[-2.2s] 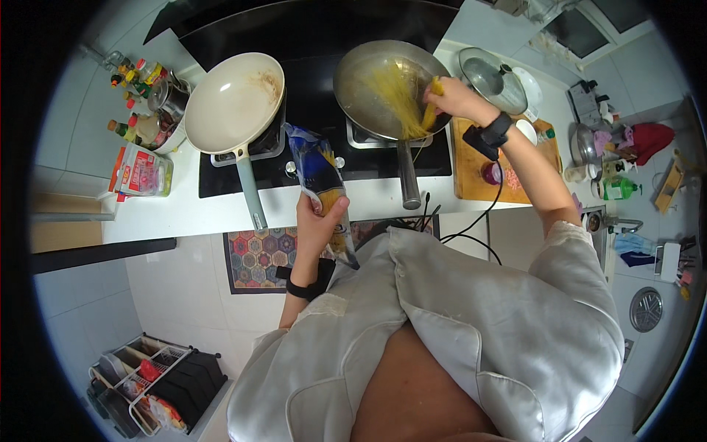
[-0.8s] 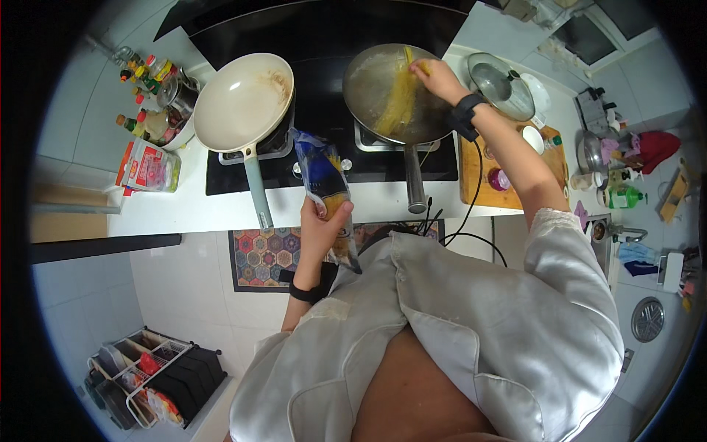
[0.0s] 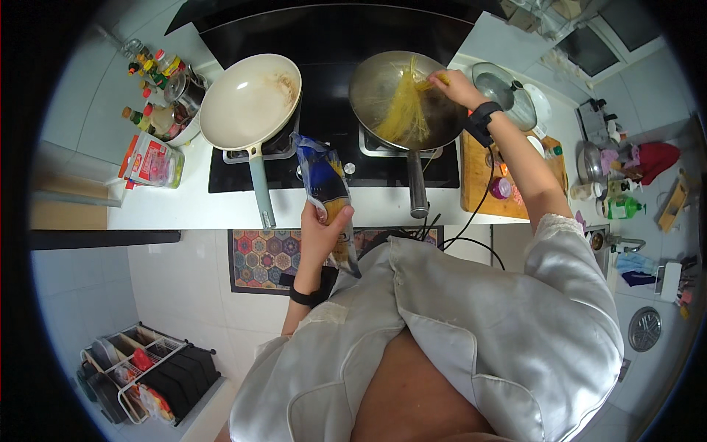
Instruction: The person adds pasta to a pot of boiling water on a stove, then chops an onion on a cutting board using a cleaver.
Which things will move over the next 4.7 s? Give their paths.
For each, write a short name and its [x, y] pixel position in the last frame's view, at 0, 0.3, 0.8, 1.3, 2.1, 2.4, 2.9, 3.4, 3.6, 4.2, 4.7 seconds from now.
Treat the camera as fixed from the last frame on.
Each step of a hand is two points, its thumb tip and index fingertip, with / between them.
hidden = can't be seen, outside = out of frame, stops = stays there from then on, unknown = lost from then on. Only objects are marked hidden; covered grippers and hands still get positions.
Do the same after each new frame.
blue spaghetti bag: [329, 201] [329, 200] [328, 200] [342, 186] [370, 173] [375, 172] [349, 180] [337, 183] [342, 182] [383, 185] [319, 183]
small bunch of spaghetti: hidden hidden hidden hidden [389, 143] [410, 123] [480, 68] [399, 103] [404, 109] stops
left hand: [350, 208]/[334, 194] [350, 207]/[335, 193] [348, 206]/[333, 192] [363, 192]/[342, 172] [380, 179]/[354, 166] [387, 175]/[369, 160] [351, 168]/[350, 165] [336, 165]/[336, 167] [341, 165]/[341, 165] [404, 194]/[384, 157] [337, 182]/[319, 167]
right hand: [430, 77]/[428, 76] [429, 72]/[427, 69] [421, 76]/[419, 73] [397, 96]/[392, 90] [392, 141]/[395, 139] [425, 88]/[411, 98] [543, 35]/[526, 31] [394, 85]/[398, 81] [386, 80]/[388, 60] [393, 188]/[386, 129] [450, 171]/[448, 177]

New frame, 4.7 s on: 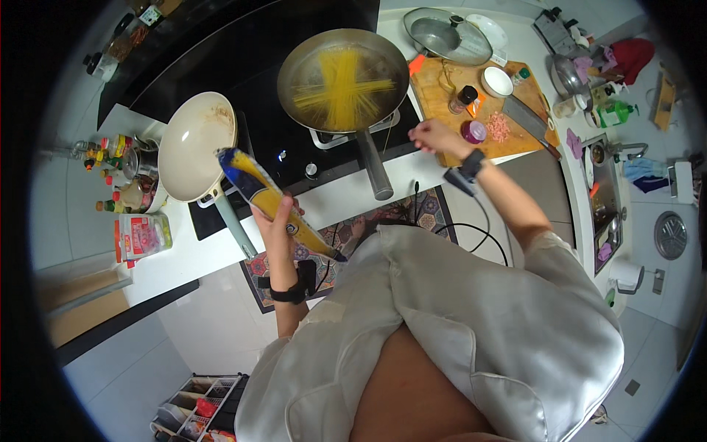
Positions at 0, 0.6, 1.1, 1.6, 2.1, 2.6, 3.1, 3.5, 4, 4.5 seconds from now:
blue spaghetti bag: [276, 204] [272, 223] [285, 203] [288, 188] [299, 176] [294, 190] [281, 200] [284, 197] [302, 177] [298, 175]
small bunch of spaghetti: hidden hidden hidden hidden [294, 135] [332, 47] [352, 78] [341, 97] hidden hidden
left hand: [291, 198]/[272, 187] [280, 217]/[263, 212] [302, 199]/[280, 186] [316, 187]/[284, 172] [332, 178]/[289, 165] [320, 189]/[287, 179] [301, 195]/[275, 186] [302, 187]/[291, 189] [327, 184]/[299, 162] [312, 191]/[285, 161]
right hand: [412, 134]/[413, 141] [421, 149]/[429, 149] [412, 63]/[412, 65] [286, 132]/[288, 128] [291, 146]/[295, 138] outside [363, 30]/[370, 37] [366, 40]/[382, 45] [285, 151]/[280, 143] [289, 158]/[289, 142]

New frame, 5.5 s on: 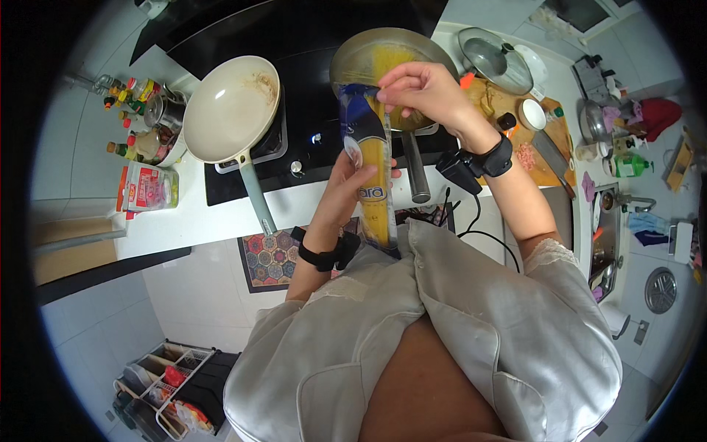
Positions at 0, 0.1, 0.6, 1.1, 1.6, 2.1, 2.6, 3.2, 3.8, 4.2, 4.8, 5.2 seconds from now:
blue spaghetti bag: [371, 166] [372, 165] [356, 172] [321, 179] [352, 158] [365, 153] [426, 181] [335, 237] [323, 216] [364, 204] [423, 313] [414, 362]
thin bunch of spaghetti: [388, 128] [390, 119] [418, 96] [420, 63] hidden hidden hidden hidden hidden hidden hidden hidden
yellow wrapper strip: [487, 103] [487, 103] [487, 103] [487, 103] [487, 103] [487, 103] [487, 103] [487, 103] [477, 90] [526, 227] [419, 400] [365, 384]
left hand: [374, 164]/[376, 145] [377, 167]/[376, 146] [363, 173]/[357, 151] [327, 174]/[320, 165] [368, 160]/[357, 160] [385, 184]/[376, 119] [437, 176]/[429, 179] [344, 235]/[341, 233] [342, 221]/[333, 221] [376, 216]/[369, 209] [436, 326]/[427, 317] [424, 376]/[418, 366]
right hand: [383, 95]/[381, 86] [395, 83]/[392, 76] [479, 27]/[469, 22] [451, 43]/[456, 40] [371, 131]/[362, 113] [403, 231]/[400, 189] [469, 201]/[456, 174] [457, 113]/[458, 114] [482, 92]/[487, 87] [522, 255]/[533, 242] [420, 409]/[422, 405] [376, 396]/[376, 394]

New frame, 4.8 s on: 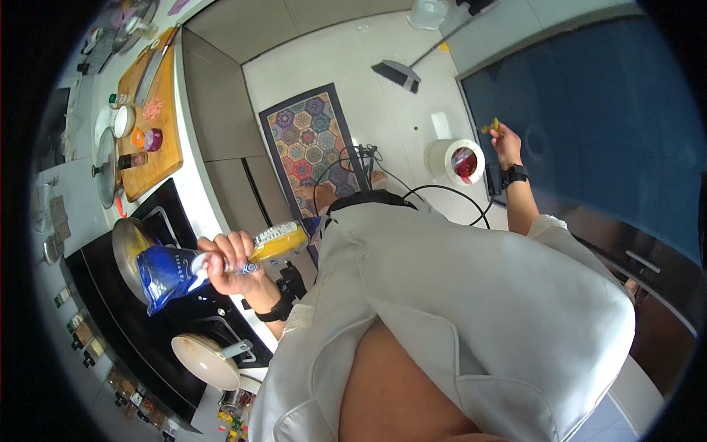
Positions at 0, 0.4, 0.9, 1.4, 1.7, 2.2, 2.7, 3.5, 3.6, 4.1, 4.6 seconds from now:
blue spaghetti bag: [221, 261] [274, 265] [302, 319] [306, 383] [330, 411] [341, 424] [331, 407] [323, 407] stops
yellow wrapper strip: [490, 126] [485, 180] [475, 168] hidden hidden hidden hidden hidden hidden hidden hidden
left hand: [213, 260]/[217, 263] [274, 265]/[272, 265] [307, 318]/[304, 315] [308, 377]/[305, 374] [322, 409]/[318, 407] [337, 422]/[331, 419] [322, 397]/[321, 388] [289, 423]/[287, 428] [276, 398]/[277, 402] [195, 175]/[182, 168] [170, 132]/[155, 137]
right hand: [502, 127]/[497, 123] [500, 168]/[497, 168] [487, 156]/[483, 157] [396, 123]/[384, 117] [365, 380]/[337, 377] [352, 408]/[341, 405] [338, 409]/[327, 409] [333, 260]/[323, 248] [322, 233]/[313, 221] [224, 100]/[223, 99] [191, 42]/[186, 39]

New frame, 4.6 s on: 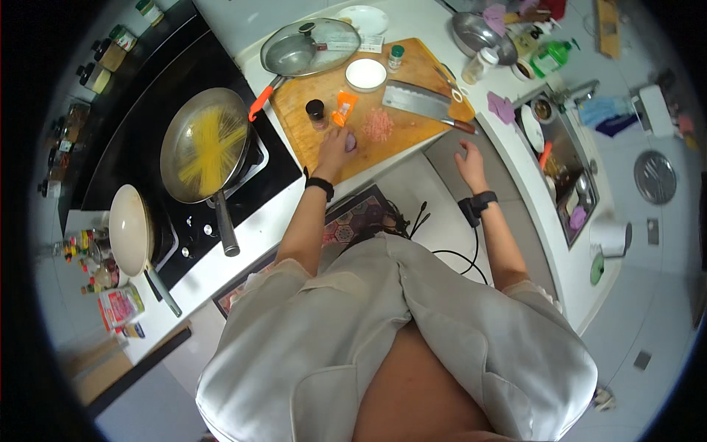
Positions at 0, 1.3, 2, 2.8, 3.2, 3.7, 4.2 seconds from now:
red onion half: [347, 141] [340, 160] [343, 163] [312, 156] [308, 151] stops
red onion wedge: hidden hidden hidden hidden [361, 135] [351, 150] [349, 153]
steel cleaver: [421, 103] [361, 154] [352, 152] [345, 153] [369, 113] [406, 126] [369, 155]
left hand: [356, 149]/[350, 129] [339, 161]/[333, 159] [341, 163]/[335, 160] [326, 161]/[304, 149] [345, 152]/[338, 137] [364, 153]/[352, 137] [352, 159]/[350, 154]
right hand: [457, 153]/[461, 144] [406, 169]/[417, 164] [390, 163]/[403, 163] [386, 165]/[398, 164] [411, 140]/[418, 153] [440, 156]/[445, 168] [405, 172]/[420, 172]

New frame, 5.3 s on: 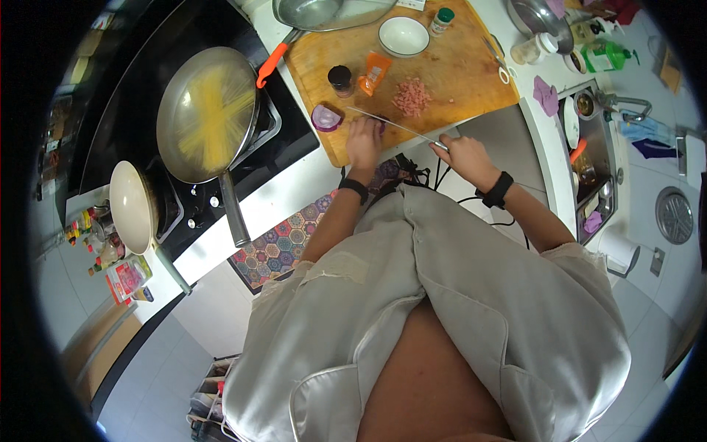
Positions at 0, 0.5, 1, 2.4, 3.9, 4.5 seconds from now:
steel cleaver: [392, 125] [389, 123] [385, 121] [375, 117] stops
right hand: [433, 148]/[446, 147] [429, 144]/[441, 142] [427, 143]/[440, 141] [417, 139]/[431, 140] [412, 142]/[426, 141] [413, 138]/[427, 136]

